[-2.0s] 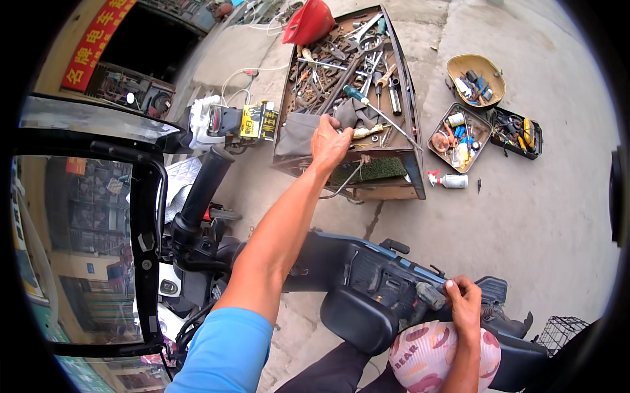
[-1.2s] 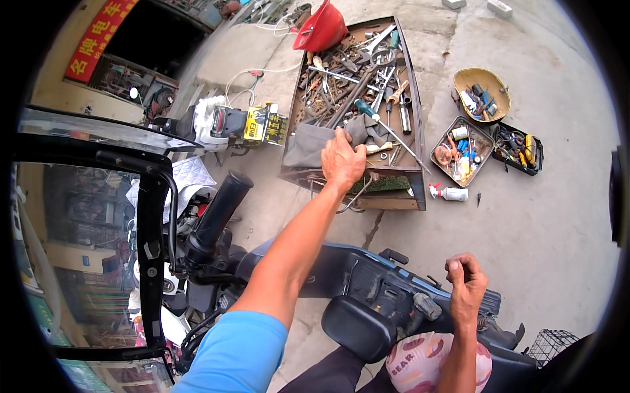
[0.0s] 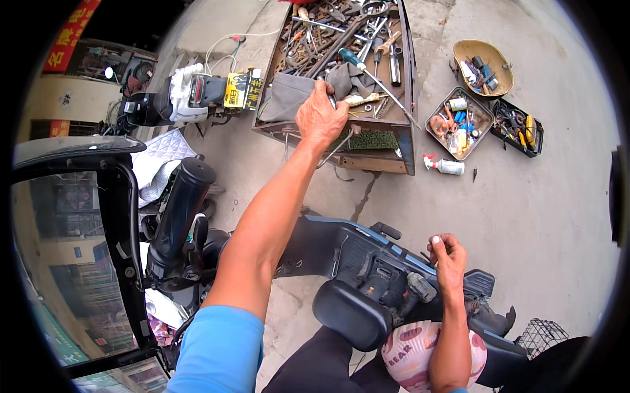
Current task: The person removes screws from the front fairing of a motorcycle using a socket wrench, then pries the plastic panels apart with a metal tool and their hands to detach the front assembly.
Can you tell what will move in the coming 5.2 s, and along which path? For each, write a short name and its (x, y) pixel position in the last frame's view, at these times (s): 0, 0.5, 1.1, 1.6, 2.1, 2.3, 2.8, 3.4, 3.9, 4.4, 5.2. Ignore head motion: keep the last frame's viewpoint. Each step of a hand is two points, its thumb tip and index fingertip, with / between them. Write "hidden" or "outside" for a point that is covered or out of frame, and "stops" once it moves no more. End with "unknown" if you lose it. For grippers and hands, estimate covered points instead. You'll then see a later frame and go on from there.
L-shaped chrome socket wrench: hidden hidden hidden hidden hidden hidden hidden outside (403, 7) (447, 34) (290, 324)
thick steel socket wrench: (332, 101) (319, 86) (336, 106) (336, 106) (336, 106) (336, 106) (336, 106) (336, 106) (336, 106) hidden hidden
left hand: (341, 102)/(327, 93) (340, 108)/(325, 98) (374, 16)/(374, 9) (390, 9)/(385, 2) (379, 4)/(378, 5) (386, 7)/(376, 7) (381, 4)/(372, 2) outside/(373, 0) outside (423, 31)/(423, 39) (273, 345)/(273, 338)
right hand: (435, 238)/(432, 244) (434, 229)/(429, 235) (434, 230)/(431, 237) (428, 240)/(427, 246) (424, 239)/(423, 243) (426, 237)/(425, 241) (425, 239)/(424, 243) (427, 236)/(425, 239) (430, 232)/(427, 235) (446, 220)/(433, 221) (298, 310)/(296, 310)

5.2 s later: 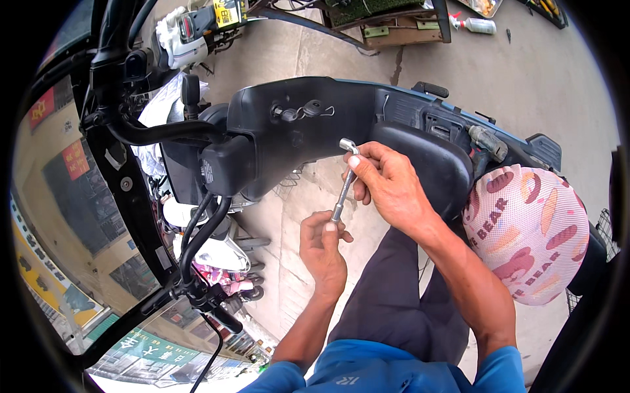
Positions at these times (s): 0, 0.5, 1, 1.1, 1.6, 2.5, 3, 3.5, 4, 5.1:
L-shaped chrome socket wrench: (345, 185) (304, 170) (302, 166) (303, 166) (301, 166) (305, 149) (306, 146) (311, 102) (317, 106) (328, 145)
left hand: (329, 222)/(328, 213) (294, 197)/(294, 194) (295, 195)/(296, 192) (296, 195)/(298, 191) (293, 189)/(303, 187) (325, 163)/(323, 164) (330, 164)/(329, 159) (302, 96)/(319, 85) (306, 110)/(325, 101) (309, 141)/(317, 135)
right hand: (352, 156)/(350, 164) (311, 148)/(307, 157) (306, 143)/(305, 156) (306, 145)/(307, 159) (301, 153)/(307, 164) (307, 154)/(313, 152) (314, 152)/(316, 148) (310, 142)/(311, 122) (308, 132)/(309, 133) (355, 152)/(357, 155)

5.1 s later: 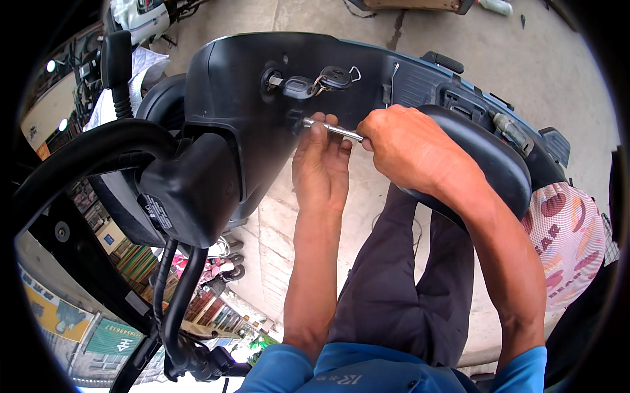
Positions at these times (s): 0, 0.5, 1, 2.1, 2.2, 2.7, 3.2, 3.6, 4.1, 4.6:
right hand: (381, 143)/(380, 145) (370, 150)/(359, 131) (366, 142)/(364, 132) (374, 160)/(374, 140) (375, 157)/(371, 138) (375, 156)/(369, 144) (368, 157)/(371, 149) (372, 155)/(364, 136) (379, 157)/(378, 150) (378, 151)/(375, 146)

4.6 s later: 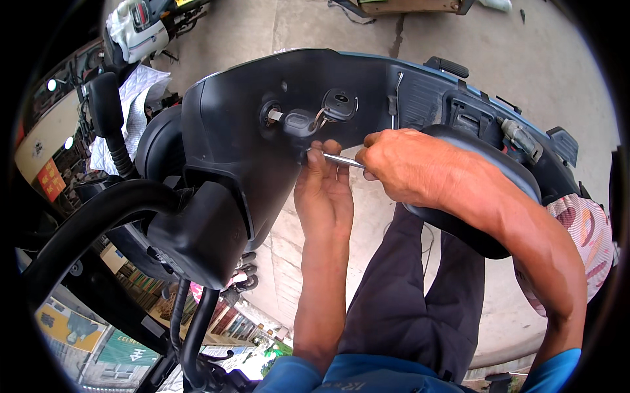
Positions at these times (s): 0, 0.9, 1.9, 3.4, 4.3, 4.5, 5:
L-shaped chrome socket wrench: (345, 161) (338, 155) (346, 153) (337, 154) (335, 152) (342, 159) (340, 156)
left hand: (309, 154)/(314, 145) (316, 150)/(327, 140) (315, 151)/(327, 140) (300, 156)/(316, 136) (323, 152)/(334, 146) (321, 155)/(330, 147) (313, 150)/(322, 140)
right hand: (385, 173)/(381, 167) (373, 166)/(364, 149) (388, 169)/(381, 153) (379, 170)/(376, 160) (367, 165)/(363, 151) (383, 175)/(393, 166) (379, 177)/(385, 164)

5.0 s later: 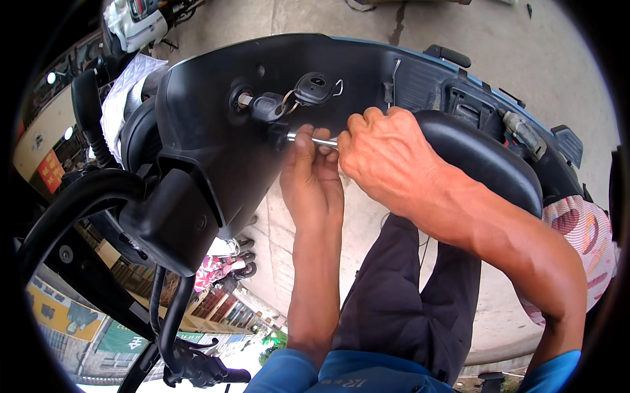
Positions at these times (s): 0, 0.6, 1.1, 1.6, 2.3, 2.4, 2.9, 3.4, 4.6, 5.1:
left hand: (296, 136)/(308, 126) (296, 137)/(310, 126) (298, 132)/(312, 123) (297, 141)/(313, 129) (295, 141)/(307, 128) (298, 138)/(309, 125) (298, 141)/(312, 130) (304, 138)/(313, 132) (297, 138)/(310, 128) (273, 151)/(295, 125)
right hand: (366, 165)/(373, 152) (356, 151)/(350, 138) (366, 162)/(362, 147) (374, 182)/(381, 153) (368, 157)/(371, 149) (366, 157)/(368, 150) (372, 175)/(381, 157) (368, 156)/(361, 146) (355, 150)/(345, 134) (363, 157)/(362, 153)

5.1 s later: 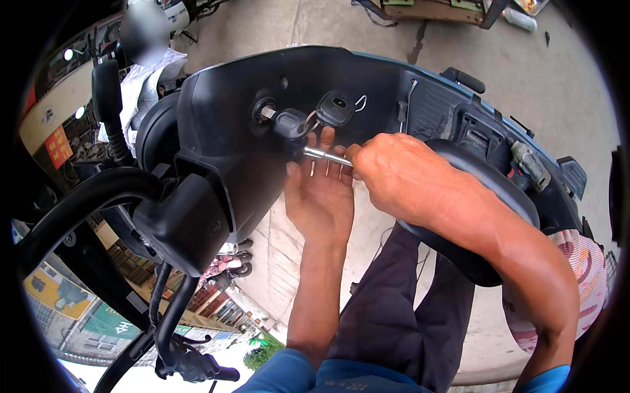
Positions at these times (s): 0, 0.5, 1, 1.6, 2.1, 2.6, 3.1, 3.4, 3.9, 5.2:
L-shaped chrome socket wrench: (337, 158) (329, 158) (328, 155) (339, 155) (340, 158) (339, 160) (337, 155) (335, 162) (336, 162) (384, 101)
small black plastic hook: (295, 150) (295, 150) (295, 150) (295, 150) (295, 150) (295, 150) (295, 150) (295, 150) (295, 150) (350, 158)
left hand: (287, 161)/(311, 137) (286, 159)/(317, 139) (311, 155)/(327, 140) (308, 151)/(325, 139) (309, 150)/(324, 140) (305, 152)/(321, 140) (305, 152)/(322, 139) (302, 154)/(317, 139) (303, 156)/(318, 140) (355, 161)/(353, 145)
right hand: (374, 176)/(373, 171) (357, 180)/(361, 165) (368, 181)/(362, 158) (375, 176)/(381, 176) (378, 172)/(372, 167) (371, 173)/(369, 167) (373, 169)/(368, 163) (372, 180)/(375, 176) (373, 180)/(372, 173) (407, 108)/(427, 109)

